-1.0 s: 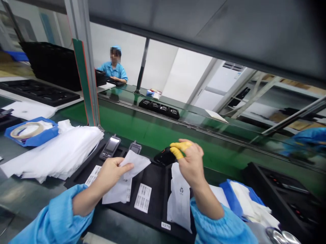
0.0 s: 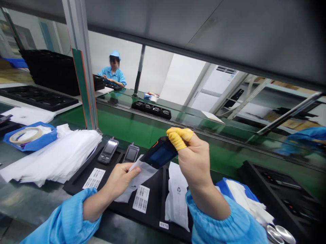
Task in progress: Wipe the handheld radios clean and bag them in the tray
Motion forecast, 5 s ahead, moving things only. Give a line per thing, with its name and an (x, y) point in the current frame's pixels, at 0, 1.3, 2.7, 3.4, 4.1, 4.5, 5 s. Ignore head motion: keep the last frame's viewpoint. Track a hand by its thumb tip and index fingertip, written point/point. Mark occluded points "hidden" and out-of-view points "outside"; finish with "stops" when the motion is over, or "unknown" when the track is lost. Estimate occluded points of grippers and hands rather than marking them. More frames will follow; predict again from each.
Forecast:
white translucent bag: (135, 179) (161, 161) (151, 187) stops
white translucent bag: hidden hidden (206, 166) (93, 189) (110, 186) (113, 187) (122, 189)
black handheld radio: (159, 154) (162, 168) hidden hidden hidden hidden hidden
black handheld radio: (131, 155) (131, 155) (131, 155) (131, 159) (142, 139) (145, 149) (138, 154)
left hand: (142, 168)/(138, 177) (160, 147)/(159, 156) (176, 170)/(172, 167) (99, 161)/(101, 166) (118, 169)/(112, 172) (118, 170)/(112, 174) (124, 170)/(127, 173)
right hand: (170, 134)/(167, 133) (183, 153)/(180, 150) (221, 184)/(217, 182) (131, 141)/(134, 144) (155, 120)/(153, 121) (155, 130)/(153, 131) (144, 134)/(142, 136)

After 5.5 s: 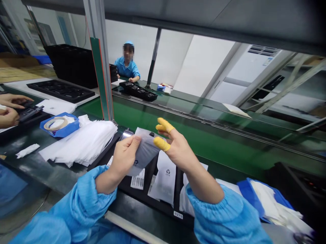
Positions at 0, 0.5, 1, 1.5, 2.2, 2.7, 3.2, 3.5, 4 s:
white translucent bag: (143, 152) (141, 152) (142, 161) (139, 166) stops
white translucent bag: hidden hidden hidden (242, 215) (121, 160) (87, 160) (102, 160) (108, 162) (114, 166)
black handheld radio: (126, 136) (126, 136) (126, 136) (126, 136) (124, 140) (123, 143) (116, 113) (122, 128) (129, 130)
left hand: (140, 137)/(143, 147) (143, 130)/(140, 140) (145, 138)/(144, 139) (158, 141)/(154, 133) (122, 141)/(124, 148) (85, 144)/(90, 150) (105, 148)/(99, 157) (110, 150)/(107, 156) (118, 150)/(117, 153)
right hand: (150, 141)/(151, 128) (153, 141)/(150, 144) (198, 159)/(194, 154) (254, 218)/(246, 212) (133, 146)/(136, 148) (125, 130)/(129, 132) (134, 96)/(136, 98) (138, 110)/(139, 112) (148, 108)/(147, 111)

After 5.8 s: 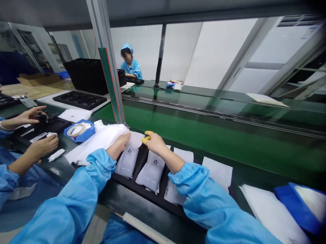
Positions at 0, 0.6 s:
white translucent bag: (129, 155) (136, 149)
black foam tray: (164, 178) (167, 171)
right hand: (144, 140)/(143, 134) (292, 191)/(277, 183)

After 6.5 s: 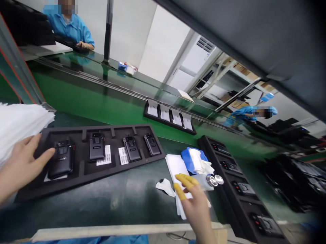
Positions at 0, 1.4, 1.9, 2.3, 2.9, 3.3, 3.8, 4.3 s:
black foam tray: hidden (112, 154) (104, 156) stops
black handheld radio with clip: (151, 144) (151, 144) (151, 144) (151, 144) (147, 165) (149, 152) (140, 153) (137, 150)
black handheld radio with clip: (131, 148) (131, 148) (131, 148) (131, 148) (133, 166) (119, 148) stops
small white wiping cloth: (165, 187) (173, 188) (172, 187) stops
right hand: (179, 188)/(181, 180) (175, 192)/(173, 188) (157, 177)/(163, 171) (148, 178)/(160, 170) (145, 173)/(152, 163) (147, 155)/(150, 147) (141, 160)/(145, 145) (132, 162)/(142, 144)

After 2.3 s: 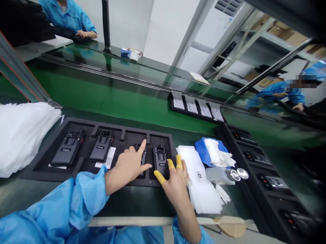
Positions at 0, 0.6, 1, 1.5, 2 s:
black handheld radio with clip: (160, 161) (155, 158) (157, 145) (147, 147) (144, 144)
black handheld radio with clip: (140, 160) (141, 160) (123, 143) (120, 144) (122, 143)
left hand: (148, 165)/(144, 141) (142, 162)/(133, 135) (121, 142)/(122, 135) (125, 156)/(123, 134) (126, 156)/(123, 132)
right hand: (158, 170)/(170, 161) (154, 166)/(161, 156) (154, 149)/(157, 139) (148, 154)/(152, 137) (138, 157)/(148, 137)

